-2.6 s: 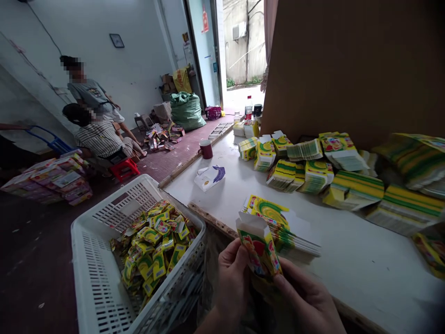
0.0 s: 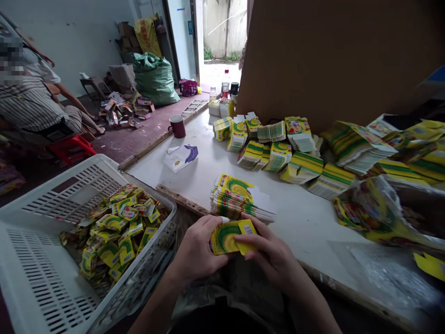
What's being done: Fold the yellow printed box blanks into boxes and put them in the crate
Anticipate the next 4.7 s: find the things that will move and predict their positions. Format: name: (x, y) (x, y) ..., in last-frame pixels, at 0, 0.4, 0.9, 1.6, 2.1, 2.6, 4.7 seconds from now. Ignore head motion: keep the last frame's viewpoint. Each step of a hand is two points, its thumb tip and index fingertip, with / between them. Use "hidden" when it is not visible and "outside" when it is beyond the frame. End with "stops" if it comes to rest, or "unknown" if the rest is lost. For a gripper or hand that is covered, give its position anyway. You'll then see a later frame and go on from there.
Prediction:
yellow printed box blank: (232, 237) (129, 211) hidden hidden hidden hidden hidden
yellow printed box blank: (238, 188) (238, 188) (236, 196) (221, 226) (242, 241) (244, 248) hidden
yellow printed box blank: hidden hidden hidden (238, 189) (238, 189) (238, 189) (220, 225)
left hand: (231, 253)/(229, 224) (153, 219)/(180, 195) (200, 219)/(209, 207) (215, 221)/(220, 220) (250, 273)/(242, 229) (244, 270)/(244, 230) (208, 229)/(218, 222)
right hand: (243, 251)/(234, 236) (250, 204)/(256, 186) (246, 211)/(256, 189) (240, 239)/(233, 234) (257, 240)/(286, 207) (239, 254)/(240, 216) (218, 249)/(222, 226)

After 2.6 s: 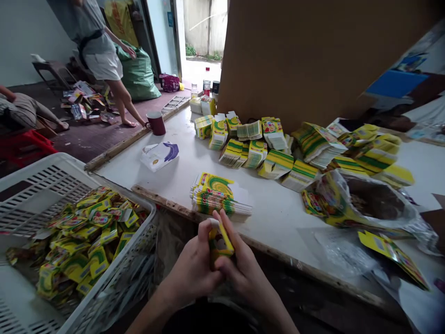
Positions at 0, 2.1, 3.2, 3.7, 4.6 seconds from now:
yellow printed box blank: (219, 186) (197, 223) (226, 239) (215, 234) (79, 246)
left hand: (222, 264)/(221, 226) (184, 228)/(196, 220) (222, 259)/(224, 225) (215, 248)/(212, 222) (167, 208)/(179, 200)
right hand: (216, 250)/(217, 212) (196, 248)/(200, 224) (227, 227)/(217, 210) (219, 246)/(218, 214) (229, 196)/(226, 181)

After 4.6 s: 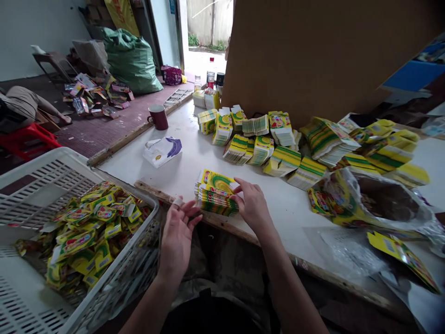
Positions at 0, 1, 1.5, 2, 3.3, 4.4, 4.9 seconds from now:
yellow printed box blank: (218, 182) (218, 183) (174, 235) (208, 222) (220, 237) hidden hidden
yellow printed box blank: hidden hidden (219, 184) (219, 184) (219, 184) (212, 193) (203, 216)
left hand: (172, 207)/(183, 198) (208, 217)/(209, 213) (166, 227)/(183, 224) (194, 223)/(200, 212) (216, 250)/(217, 219) (187, 214)/(195, 204) (189, 224)/(196, 212)
right hand: (234, 194)/(231, 179) (232, 195)/(232, 191) (190, 275)/(199, 256) (225, 236)/(225, 238) (230, 247)/(221, 229) (224, 209)/(228, 188) (203, 243)/(204, 221)

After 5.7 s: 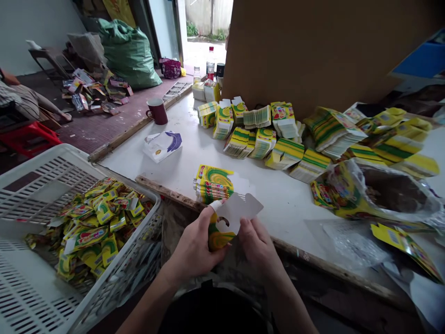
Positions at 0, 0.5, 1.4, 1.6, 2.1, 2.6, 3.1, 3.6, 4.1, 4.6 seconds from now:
yellow printed box blank: (229, 221) (220, 226) hidden hidden hidden hidden hidden hidden hidden hidden
yellow printed box blank: (218, 176) (218, 176) (217, 176) (214, 173) (168, 225) (211, 208) (197, 210) (205, 219) (226, 220) (217, 235)
left hand: (227, 243)/(218, 207) (219, 239)/(214, 205) (140, 200)/(168, 186) (178, 200)/(191, 193) (158, 218)/(182, 215) (196, 214)/(196, 198) (200, 212)/(196, 204) (174, 207)/(186, 188) (226, 242)/(215, 205) (225, 244)/(217, 211)
right hand: (241, 217)/(235, 197) (231, 227)/(221, 206) (227, 187)/(227, 174) (229, 187)/(228, 172) (188, 252)/(192, 225) (220, 223)/(214, 223) (216, 226)/(210, 209) (227, 225)/(219, 224) (241, 216)/(236, 197) (221, 234)/(213, 209)

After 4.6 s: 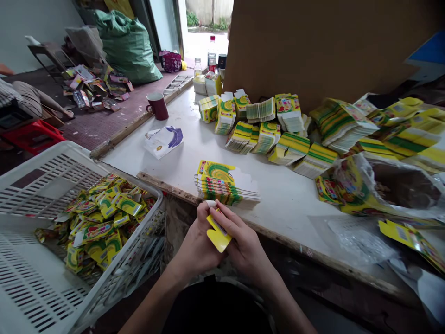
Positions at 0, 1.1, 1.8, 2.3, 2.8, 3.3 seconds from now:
yellow printed box blank: (218, 232) (215, 210) hidden hidden hidden hidden
yellow printed box blank: (219, 172) (219, 172) (214, 174) (224, 162) stops
left hand: (227, 241)/(218, 208) (214, 224)/(205, 196) (186, 198)/(195, 191) (208, 204)/(214, 202) (211, 206)/(216, 205) (214, 205)/(216, 205)
right hand: (223, 231)/(214, 206) (220, 224)/(231, 189) (228, 184)/(225, 169) (236, 186)/(233, 172) (248, 163)/(245, 157) (228, 164)/(229, 162)

